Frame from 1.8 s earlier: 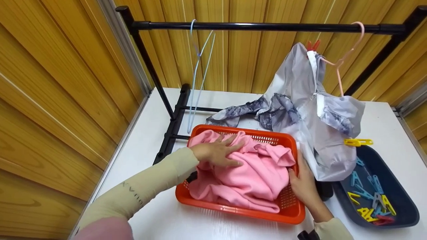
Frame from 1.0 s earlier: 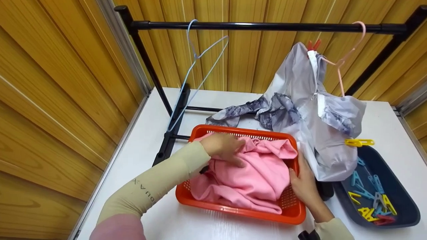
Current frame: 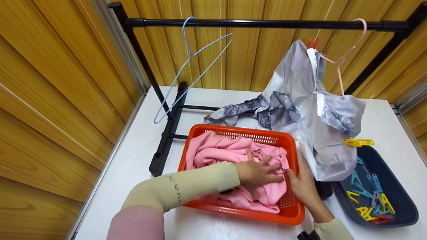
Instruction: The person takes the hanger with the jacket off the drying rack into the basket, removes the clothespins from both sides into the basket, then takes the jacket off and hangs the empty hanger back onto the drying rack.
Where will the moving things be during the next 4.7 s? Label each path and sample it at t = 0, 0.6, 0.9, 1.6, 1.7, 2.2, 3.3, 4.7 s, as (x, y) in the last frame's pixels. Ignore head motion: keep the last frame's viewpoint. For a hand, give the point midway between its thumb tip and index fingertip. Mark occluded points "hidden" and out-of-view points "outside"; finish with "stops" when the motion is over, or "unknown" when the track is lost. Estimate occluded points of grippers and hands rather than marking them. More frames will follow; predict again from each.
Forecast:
gray and white patterned jacket: (310, 115) (310, 115) (310, 115) (310, 115) (310, 115) (314, 115) (308, 109) (305, 101)
pink wire hanger: (338, 64) (338, 64) (338, 64) (338, 64) (338, 64) (338, 64) (335, 64) (343, 55)
red clothespin: (313, 43) (313, 43) (313, 43) (313, 43) (313, 43) (313, 43) (313, 43) (346, 36)
yellow clothespin: (359, 143) (359, 143) (359, 143) (359, 143) (359, 143) (359, 143) (337, 142) (306, 127)
left hand: (274, 193) (277, 189) (277, 175) (283, 149) (285, 147) (299, 143) (330, 141) (305, 130)
right hand: (297, 161) (296, 160) (295, 161) (320, 157) (328, 159) (361, 161) (316, 165) (301, 161)

